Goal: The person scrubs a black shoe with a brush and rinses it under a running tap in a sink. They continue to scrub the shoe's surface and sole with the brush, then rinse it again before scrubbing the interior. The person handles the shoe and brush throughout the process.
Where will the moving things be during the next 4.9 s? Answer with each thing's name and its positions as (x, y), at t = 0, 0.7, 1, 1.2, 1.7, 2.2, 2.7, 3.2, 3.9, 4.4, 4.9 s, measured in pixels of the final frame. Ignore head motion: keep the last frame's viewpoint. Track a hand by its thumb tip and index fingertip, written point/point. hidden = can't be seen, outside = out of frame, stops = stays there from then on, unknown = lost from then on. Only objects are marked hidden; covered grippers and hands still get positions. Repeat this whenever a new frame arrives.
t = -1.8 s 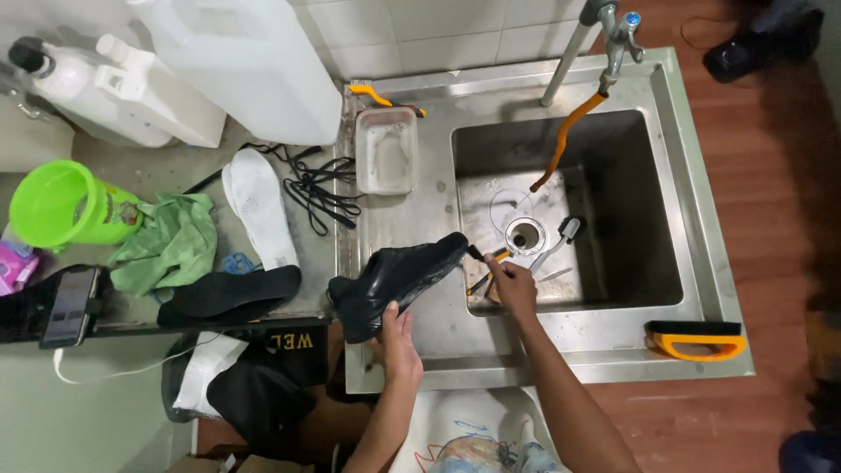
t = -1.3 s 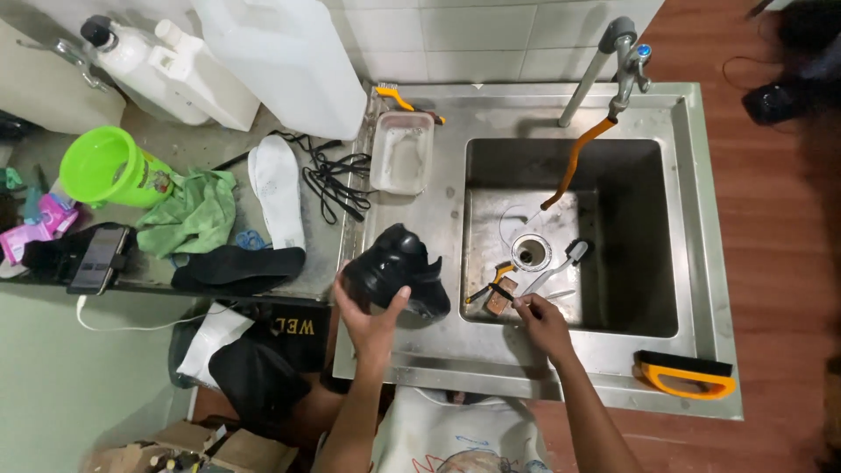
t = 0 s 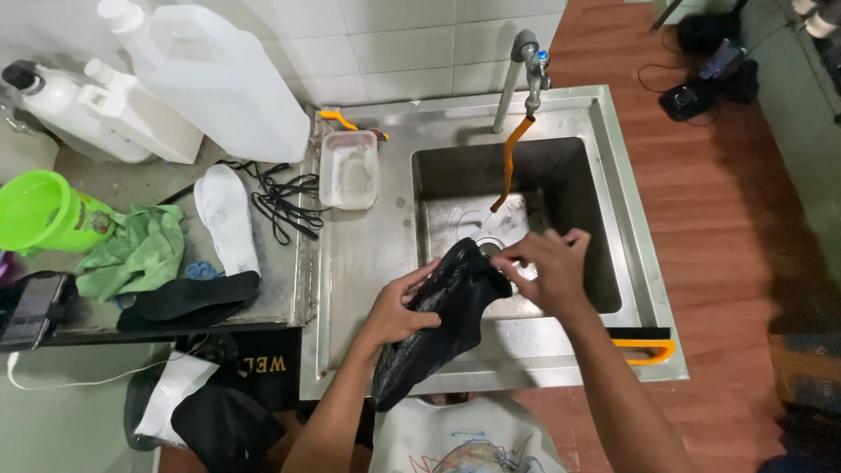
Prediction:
black shoe: (440, 319) (433, 329) (437, 329) (440, 328) (438, 323) (438, 319) (447, 312) (452, 296) (454, 292) (441, 300) (436, 327)
small black brush: (505, 265) (495, 287) (499, 266) (498, 269) (496, 278) (500, 261) (506, 251) (511, 237) hidden hidden hidden
left hand: (449, 324)/(444, 263) (447, 327)/(442, 264) (451, 328)/(439, 267) (459, 327)/(441, 264) (463, 318)/(441, 257) (455, 311)/(440, 254) (455, 307)/(440, 250) (453, 303)/(436, 237) (448, 309)/(430, 240) (434, 330)/(426, 263) (450, 363)/(438, 286)
right hand: (491, 265)/(500, 265) (479, 284)/(492, 279) (490, 271)/(504, 269) (487, 271)/(502, 269) (479, 272)/(492, 273) (482, 266)/(496, 265) (484, 260)/(498, 259) (488, 245)/(501, 245) (476, 243)/(489, 242) (461, 285)/(471, 282) (455, 313)/(468, 303)

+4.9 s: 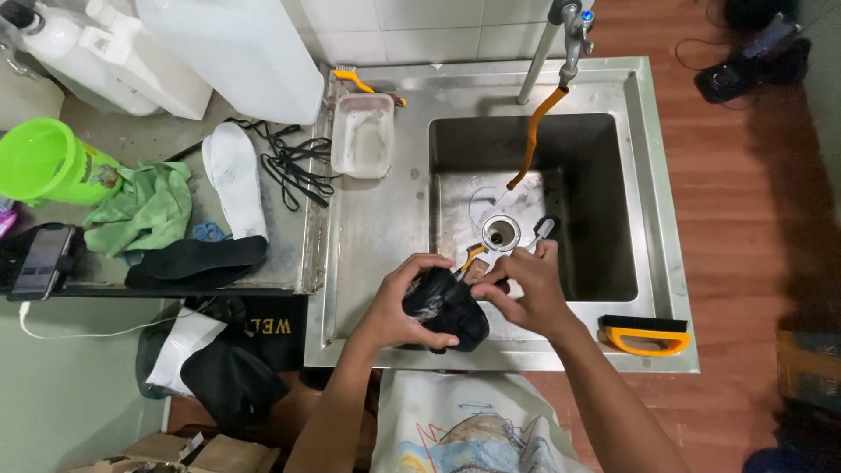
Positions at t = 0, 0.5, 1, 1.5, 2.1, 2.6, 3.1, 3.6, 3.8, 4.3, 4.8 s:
black shoe: (445, 307) (436, 311) (433, 312) (450, 304) (431, 312) (412, 323) (390, 331) (387, 331) (382, 329) stops
small black brush: hidden (475, 274) (477, 280) (475, 277) (473, 273) (457, 286) (439, 298) (438, 303) (425, 312) (441, 299) (428, 311)
left hand: (458, 345)/(451, 265) (451, 350)/(436, 278) (449, 344)/(437, 275) (474, 335)/(458, 270) (449, 337)/(430, 276) (420, 335)/(399, 300) (379, 340)/(370, 316) (371, 343)/(365, 322) (361, 346)/(357, 324) (355, 346)/(358, 326) (357, 357)/(355, 335)
right hand: (467, 294)/(480, 285) (456, 291)/(468, 285) (459, 285)/(468, 282) (461, 294)/(477, 291) (447, 290)/(460, 286) (430, 302)/(439, 297) (411, 303)/(416, 304) (409, 310)/(417, 310) (404, 316)/(411, 314) (413, 300)/(421, 307) (401, 308)/(407, 313)

